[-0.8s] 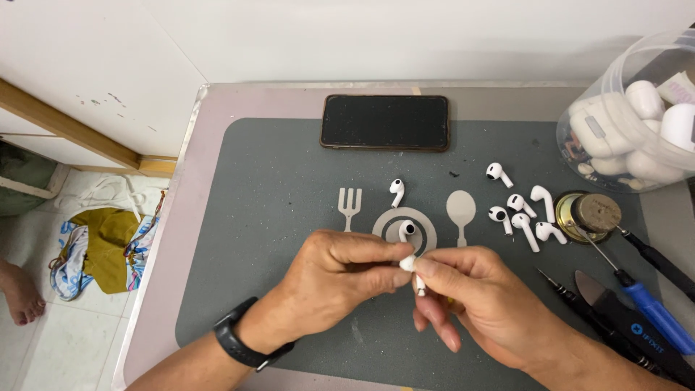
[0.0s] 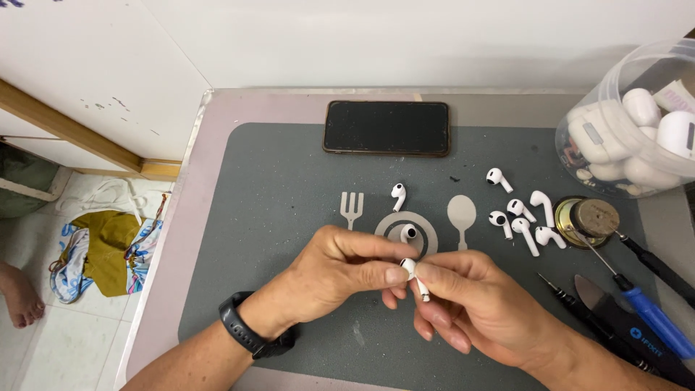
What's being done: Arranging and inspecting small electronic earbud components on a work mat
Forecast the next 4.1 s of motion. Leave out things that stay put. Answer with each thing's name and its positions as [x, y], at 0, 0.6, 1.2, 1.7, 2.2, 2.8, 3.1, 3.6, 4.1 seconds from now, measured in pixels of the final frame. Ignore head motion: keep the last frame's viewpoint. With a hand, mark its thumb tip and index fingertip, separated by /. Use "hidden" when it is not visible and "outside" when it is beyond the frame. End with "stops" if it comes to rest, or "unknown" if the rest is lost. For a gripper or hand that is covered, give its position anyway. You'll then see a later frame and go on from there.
left hand: [398, 276]/[418, 252] [401, 278]/[412, 263] [421, 279]/[413, 258] [424, 270]/[410, 254] [417, 261]/[430, 238] [424, 270]/[419, 241] [425, 272]/[416, 249] [425, 277]/[420, 260] [426, 270]/[425, 241]
right hand: [415, 271]/[430, 308] [414, 275]/[404, 272] [427, 273]/[404, 243] [430, 264]/[404, 251] [433, 256]/[428, 269] [438, 262]/[422, 251] [436, 264]/[429, 252] [434, 265]/[410, 236] [439, 262]/[411, 220]

